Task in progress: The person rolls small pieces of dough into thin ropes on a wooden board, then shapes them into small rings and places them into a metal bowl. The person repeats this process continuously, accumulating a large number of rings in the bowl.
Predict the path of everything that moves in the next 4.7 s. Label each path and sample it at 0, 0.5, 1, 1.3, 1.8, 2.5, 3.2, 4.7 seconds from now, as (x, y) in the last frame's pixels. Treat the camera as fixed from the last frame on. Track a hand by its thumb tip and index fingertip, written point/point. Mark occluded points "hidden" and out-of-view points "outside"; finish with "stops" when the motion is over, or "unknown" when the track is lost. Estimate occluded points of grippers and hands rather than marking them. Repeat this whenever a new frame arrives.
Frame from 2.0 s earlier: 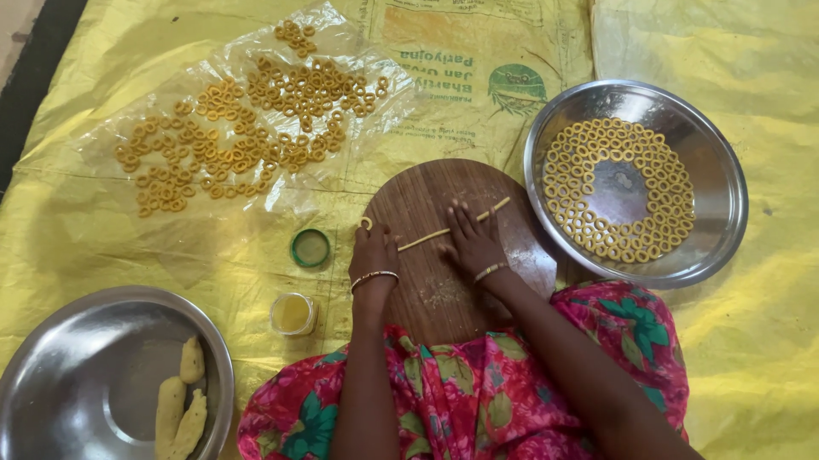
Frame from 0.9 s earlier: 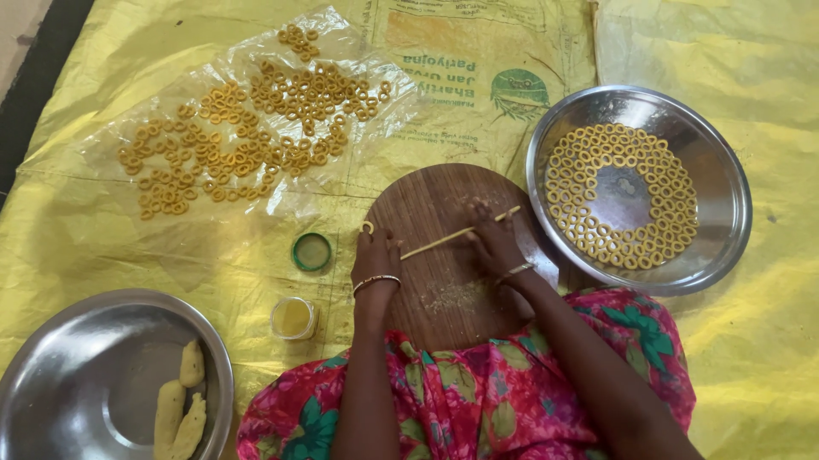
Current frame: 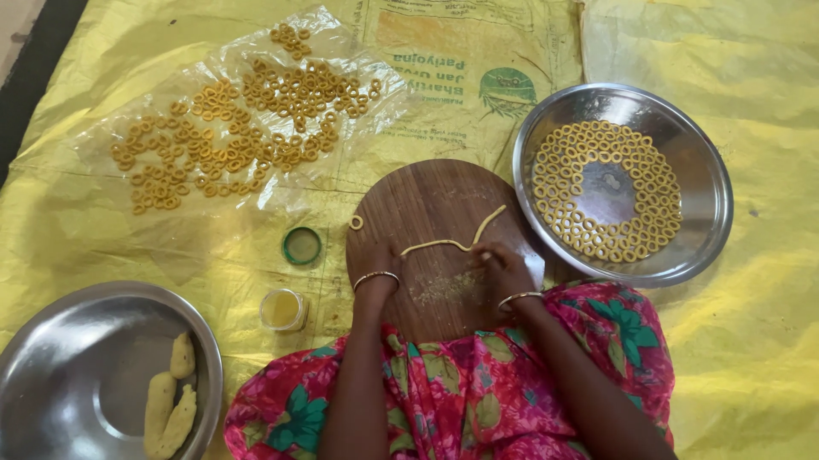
thin dough rope: (458, 244) (469, 251) (480, 237) stops
left hand: (404, 257)/(392, 255) (393, 250)/(392, 249) (394, 257)/(393, 242) (430, 251)/(445, 261) (426, 240)/(432, 241) (429, 248)/(433, 247) (436, 258)/(430, 254) (421, 255)/(422, 254)
right hand: (484, 256)/(475, 253) (444, 269)/(441, 263) (459, 254)/(454, 242) (458, 260)/(450, 249) (456, 251)/(457, 239) (447, 257)/(444, 248) (445, 260)/(436, 244) (441, 258)/(442, 251)

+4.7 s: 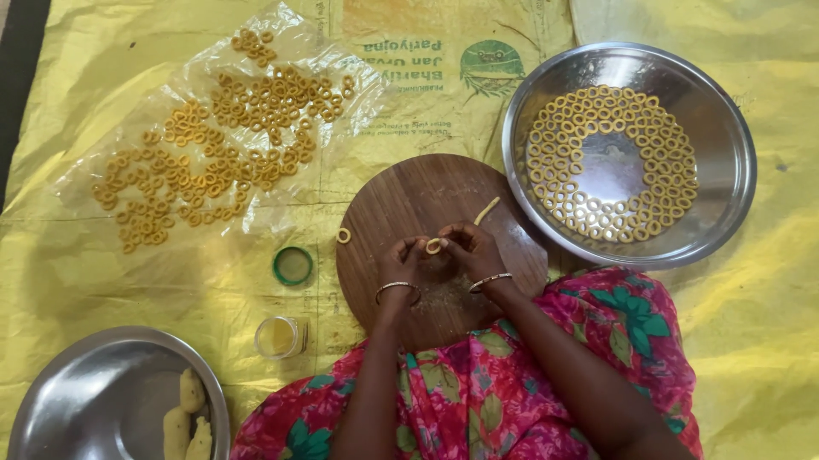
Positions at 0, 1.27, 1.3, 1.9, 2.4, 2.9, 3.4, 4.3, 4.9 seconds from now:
thin dough rope: (482, 215) (445, 248) (440, 249) (480, 212) (477, 213) (469, 218) (477, 216) stops
small dough ring: (434, 245) (407, 237) (408, 237) (394, 236) stops
small dough ring: hidden hidden hidden hidden hidden (444, 241) (442, 249) (414, 234) (434, 249)
left hand: (424, 242)/(426, 240) (403, 236)/(403, 233) (401, 236)/(402, 233) (394, 232)/(393, 234) (411, 230)/(431, 243) (430, 235)/(435, 233) (438, 243)/(439, 237) (415, 231)/(410, 227) (429, 238)/(429, 235)
right hand: (443, 244)/(443, 236) (444, 244)/(447, 239) (441, 247)/(445, 242) (434, 238)/(436, 232) (426, 255)/(429, 243) (457, 238)/(454, 235) (447, 241)/(447, 239) (439, 253)/(436, 242) (442, 242)/(441, 231)

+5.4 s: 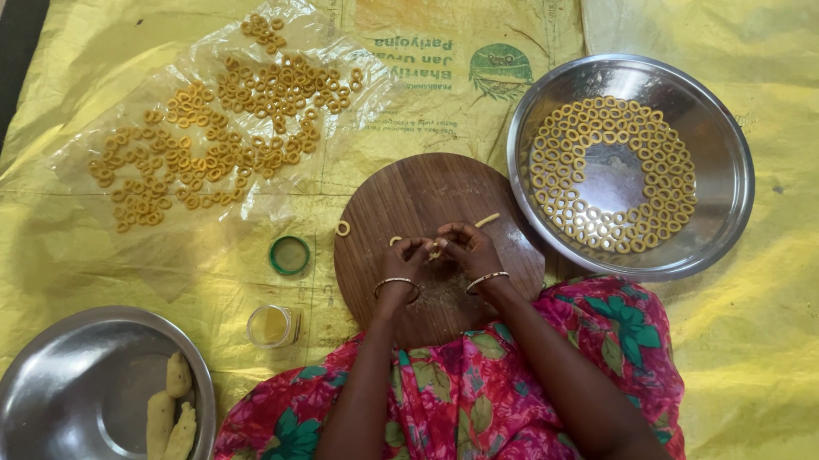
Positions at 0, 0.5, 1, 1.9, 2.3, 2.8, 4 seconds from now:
thin dough rope: (484, 222) (484, 222) (453, 236) (454, 230) stops
small dough ring: (395, 240) (395, 240) (395, 240) (395, 240) (395, 240) (406, 236) (380, 198)
small dough ring: (435, 249) (436, 249) (379, 234) (372, 209) (364, 207) (353, 203) (353, 203)
left hand: (430, 245)/(432, 242) (425, 240)/(427, 236) (370, 231)/(373, 229) (367, 213)/(366, 210) (366, 208)/(364, 196) (403, 227)/(400, 221) (439, 242)/(433, 235)
right hand: (441, 242)/(442, 233) (444, 240)/(443, 231) (471, 225)/(469, 214) (477, 227)/(471, 214) stops

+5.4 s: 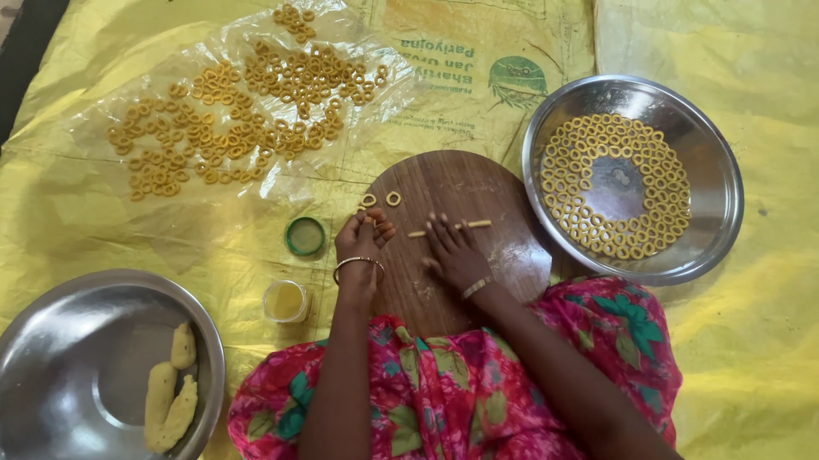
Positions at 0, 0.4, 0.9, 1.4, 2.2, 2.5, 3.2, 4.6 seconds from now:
left hand: (369, 216)/(379, 212) (382, 220)/(386, 213) (383, 214)/(391, 219) (376, 216)/(386, 214) (384, 213)/(387, 212) (383, 212)/(386, 213) (387, 217)/(390, 219) (387, 221)/(392, 222)
right hand: (424, 260)/(429, 222) (426, 242)/(434, 205) (426, 243)/(436, 206) (428, 242)/(439, 206) (437, 260)/(448, 224) (439, 261)/(452, 224) (443, 255)/(457, 219) (457, 267)/(474, 231)

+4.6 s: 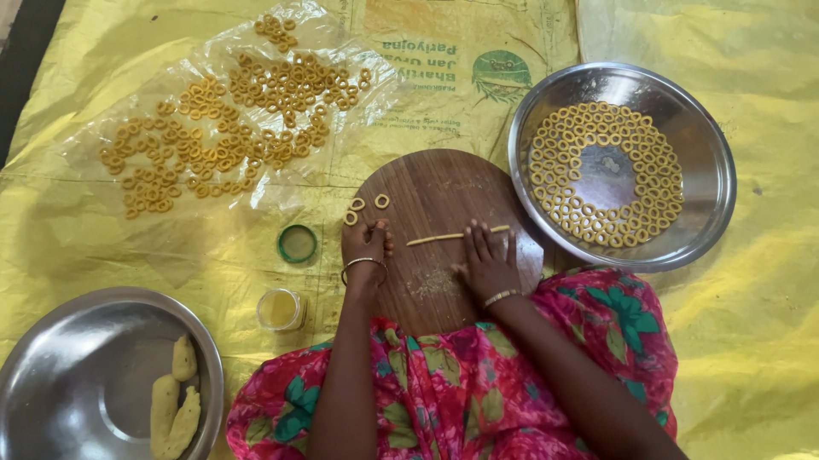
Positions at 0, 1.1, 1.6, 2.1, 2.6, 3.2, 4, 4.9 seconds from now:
thin dough rope: (458, 235) (451, 230) (423, 248) (436, 252) (438, 250) (443, 247) (446, 245) (442, 238)
left hand: (382, 224)/(387, 224) (411, 240)/(409, 234) (390, 259)/(378, 253) (383, 236)/(374, 239) (384, 232)/(379, 232) (395, 233)/(391, 229) (395, 235)/(391, 232) (394, 239)/(391, 237)
right hand: (455, 266)/(470, 229) (495, 224)/(490, 219) (465, 256)/(461, 227) (440, 283)/(449, 244) (441, 283)/(453, 243) (440, 278)/(456, 236) (451, 275)/(469, 230) (462, 246)/(480, 207)

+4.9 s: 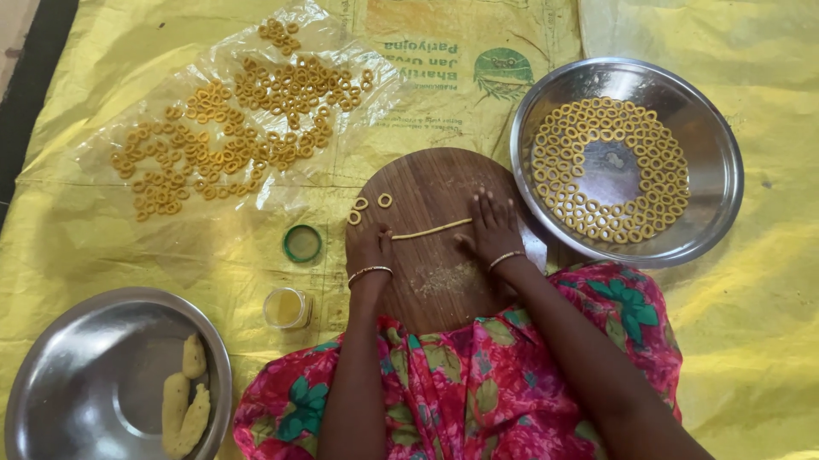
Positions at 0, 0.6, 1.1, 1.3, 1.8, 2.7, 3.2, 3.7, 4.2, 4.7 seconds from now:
thin dough rope: (438, 229) (442, 228) (447, 226) (449, 228) (453, 223) (425, 240) (417, 227) (428, 228) (430, 231) (435, 230)
left hand: (390, 230)/(387, 228) (391, 229)/(387, 228) (396, 233)/(390, 228) (398, 247)/(391, 234) (399, 236)/(394, 224) (364, 258)/(354, 249) (366, 242)/(354, 234) (377, 235)/(368, 228) (380, 236)/(372, 228) (387, 244)/(379, 232)
right hand: (459, 237)/(476, 197) (471, 249)/(489, 208) (492, 227)/(502, 198) (510, 222)/(504, 206) (508, 215)/(504, 205) (479, 233)/(474, 213) (442, 247)/(451, 208) (450, 256)/(464, 216) (453, 257)/(472, 217) (462, 256)/(479, 216)

